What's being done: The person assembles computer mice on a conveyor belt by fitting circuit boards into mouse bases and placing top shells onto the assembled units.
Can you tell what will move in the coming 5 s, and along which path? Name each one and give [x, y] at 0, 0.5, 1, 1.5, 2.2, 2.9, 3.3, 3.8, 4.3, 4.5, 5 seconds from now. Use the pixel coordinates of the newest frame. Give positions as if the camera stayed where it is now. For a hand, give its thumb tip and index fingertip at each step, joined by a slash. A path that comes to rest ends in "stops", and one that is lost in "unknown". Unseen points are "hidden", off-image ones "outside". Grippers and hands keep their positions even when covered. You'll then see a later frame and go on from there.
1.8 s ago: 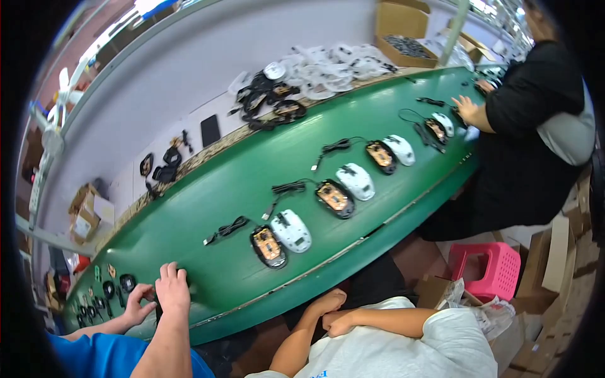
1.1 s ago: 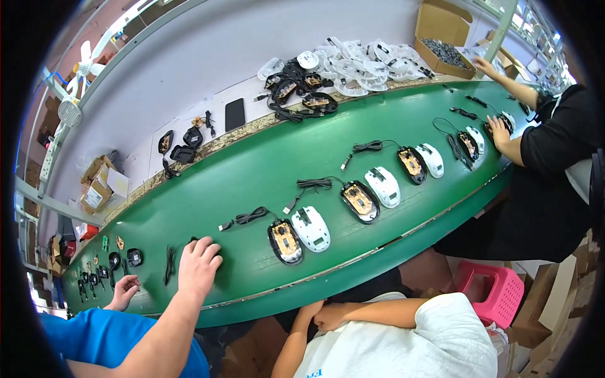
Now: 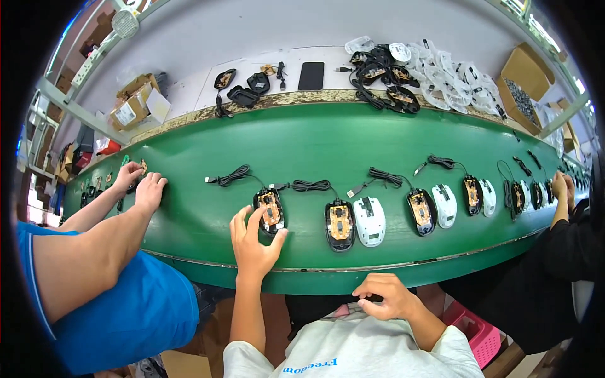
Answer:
black wired mouse base: [269, 211] [288, 245] [289, 247] [291, 247] [290, 247] [290, 247] [290, 246] [291, 246] [283, 240] stops
orange circuit board: [269, 209] [287, 243] [289, 245] [290, 245] [289, 246] [289, 246] [290, 244] [290, 244] [282, 238] stops
left hand: [281, 231]/[263, 211] [305, 270]/[286, 245] [301, 274]/[289, 244] [298, 274]/[289, 245] [293, 276]/[290, 246] [290, 275]/[291, 245] [292, 274]/[292, 244] [291, 274]/[291, 246] [284, 269]/[280, 242] [285, 271]/[283, 246] [278, 268]/[282, 249]
right hand: [362, 300]/[357, 295] [327, 278]/[323, 268] [311, 272]/[306, 258] [309, 270]/[295, 253] [291, 276]/[298, 244] [291, 272]/[296, 240] [291, 273]/[294, 244] [292, 273]/[295, 244] [289, 265]/[288, 239] [287, 267]/[288, 244] [282, 266]/[286, 242]

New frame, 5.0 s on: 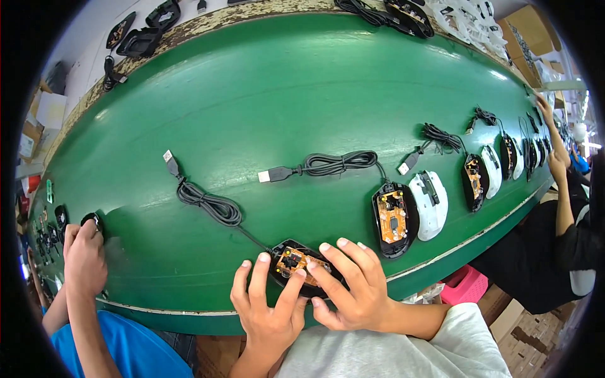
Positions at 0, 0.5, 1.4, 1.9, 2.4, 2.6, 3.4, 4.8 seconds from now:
black wired mouse base: [302, 267] [303, 269] [303, 259] [304, 255] [304, 251] [310, 251] [313, 249] [304, 257]
orange circuit board: [301, 266] [302, 267] [303, 257] [302, 254] [305, 250] [308, 251] [309, 252] [305, 263]
left hand: [301, 292]/[302, 271] [294, 290]/[298, 268] [293, 283]/[297, 259] [296, 277]/[298, 254] [303, 273]/[286, 241] [312, 274]/[290, 231] [321, 261]/[295, 221] [289, 266]/[284, 242]
right hand: [313, 296]/[310, 264] [326, 295]/[319, 269] [334, 292]/[323, 273] [333, 278]/[326, 262] [331, 261]/[330, 248] [332, 258]/[332, 247] [334, 265]/[324, 251] [324, 268]/[317, 264]

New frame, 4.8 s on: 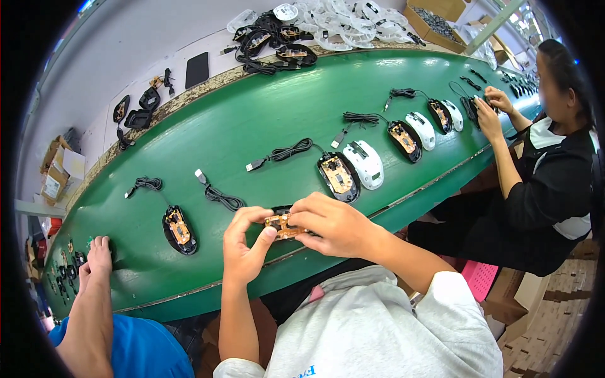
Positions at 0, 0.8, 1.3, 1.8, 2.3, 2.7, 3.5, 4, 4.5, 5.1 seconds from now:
black wired mouse base: [284, 221] [292, 222] [294, 220] [292, 217] [294, 217] [292, 218] stops
orange circuit board: [285, 226] [298, 202] [301, 215] [291, 217] [292, 217] [292, 219] stops
left hand: [276, 233]/[268, 215] [277, 242]/[269, 223] [287, 240]/[278, 219] [285, 238]/[276, 219] [288, 242]/[293, 221] [285, 246]/[296, 223] [285, 251]/[297, 231] [281, 249]/[293, 230] stops
right hand: [301, 229]/[291, 218] [310, 223]/[306, 208] [314, 227]/[308, 213] [308, 225]/[299, 217] [308, 226]/[304, 216] [310, 230]/[303, 217] [312, 240]/[304, 223] [318, 237]/[309, 222] [323, 241]/[311, 229] [322, 241]/[305, 224]

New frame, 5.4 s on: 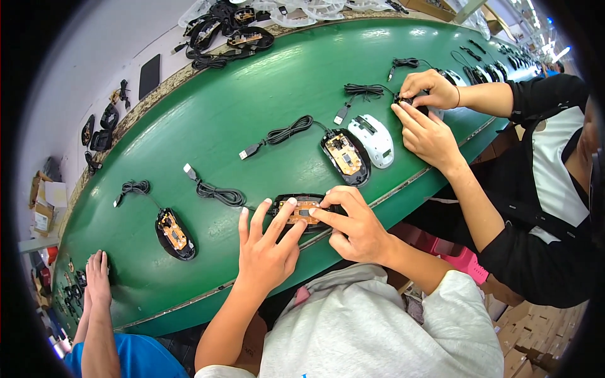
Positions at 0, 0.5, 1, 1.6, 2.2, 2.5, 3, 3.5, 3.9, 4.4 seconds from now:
left hand: [291, 241]/[301, 221] [294, 238]/[303, 218] [290, 235]/[301, 219] [294, 237]/[302, 220] [295, 235]/[303, 220] [298, 236]/[303, 221] [302, 234]/[306, 219] [300, 235]/[306, 219] [295, 235]/[303, 220] [293, 236]/[303, 223]
right hand: [335, 229]/[312, 212] [339, 225]/[322, 211] [334, 229]/[320, 217] [333, 230]/[320, 216] [323, 222]/[311, 209] [323, 211]/[320, 210] [322, 209]/[319, 209] [322, 211]/[319, 208] [329, 221]/[315, 216] [335, 237]/[323, 222]

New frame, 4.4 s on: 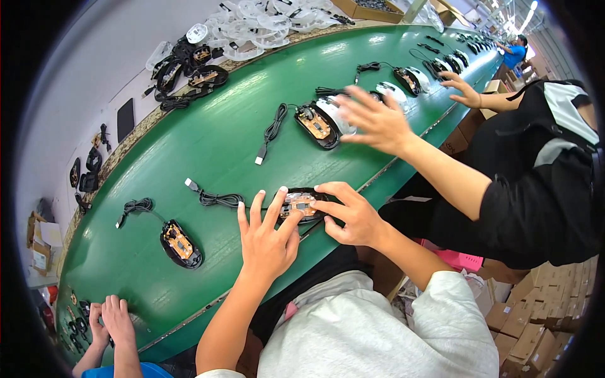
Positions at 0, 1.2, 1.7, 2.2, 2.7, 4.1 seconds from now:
black wired mouse base: [302, 205] [298, 210] [264, 207] [254, 203] [253, 202] [256, 198]
orange circuit board: [302, 205] [296, 209] [264, 203] [253, 200] stops
left hand: [292, 228]/[298, 211] [288, 230]/[294, 212] [252, 230]/[257, 211] [251, 225]/[249, 206] [257, 223]/[249, 207] [199, 264]/[187, 250]
right hand: [329, 218]/[316, 203] [305, 225]/[302, 199] [270, 231]/[272, 202] [256, 227]/[260, 199] [270, 79]/[267, 66] [301, 178]/[310, 151]

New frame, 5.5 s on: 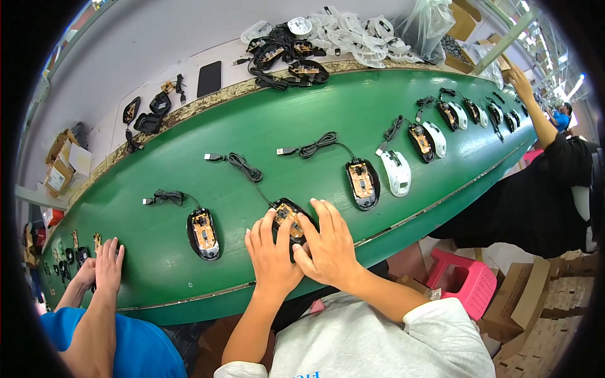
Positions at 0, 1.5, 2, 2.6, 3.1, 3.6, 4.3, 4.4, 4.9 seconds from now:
black wired mouse base with circuit board: [293, 225] [295, 224] [288, 221] [300, 212] stops
white mouse top shell: hidden hidden hidden [362, 59] [358, 63] [351, 201] [318, 238] [320, 239] [334, 206]
left hand: [304, 243]/[293, 219] [305, 244]/[292, 216] [297, 243]/[287, 213] [285, 261]/[268, 242] [270, 262]/[262, 251] [276, 260]/[268, 247] [307, 258]/[305, 247] [309, 259]/[308, 247] [305, 257]/[303, 243]
right hand: [297, 242]/[300, 215] [308, 244]/[311, 211] [308, 246]/[310, 214] [359, 90]/[360, 78] [359, 82]/[357, 76] [346, 185]/[320, 171] [321, 269]/[313, 237] [321, 266]/[313, 234] [334, 231]/[327, 190]

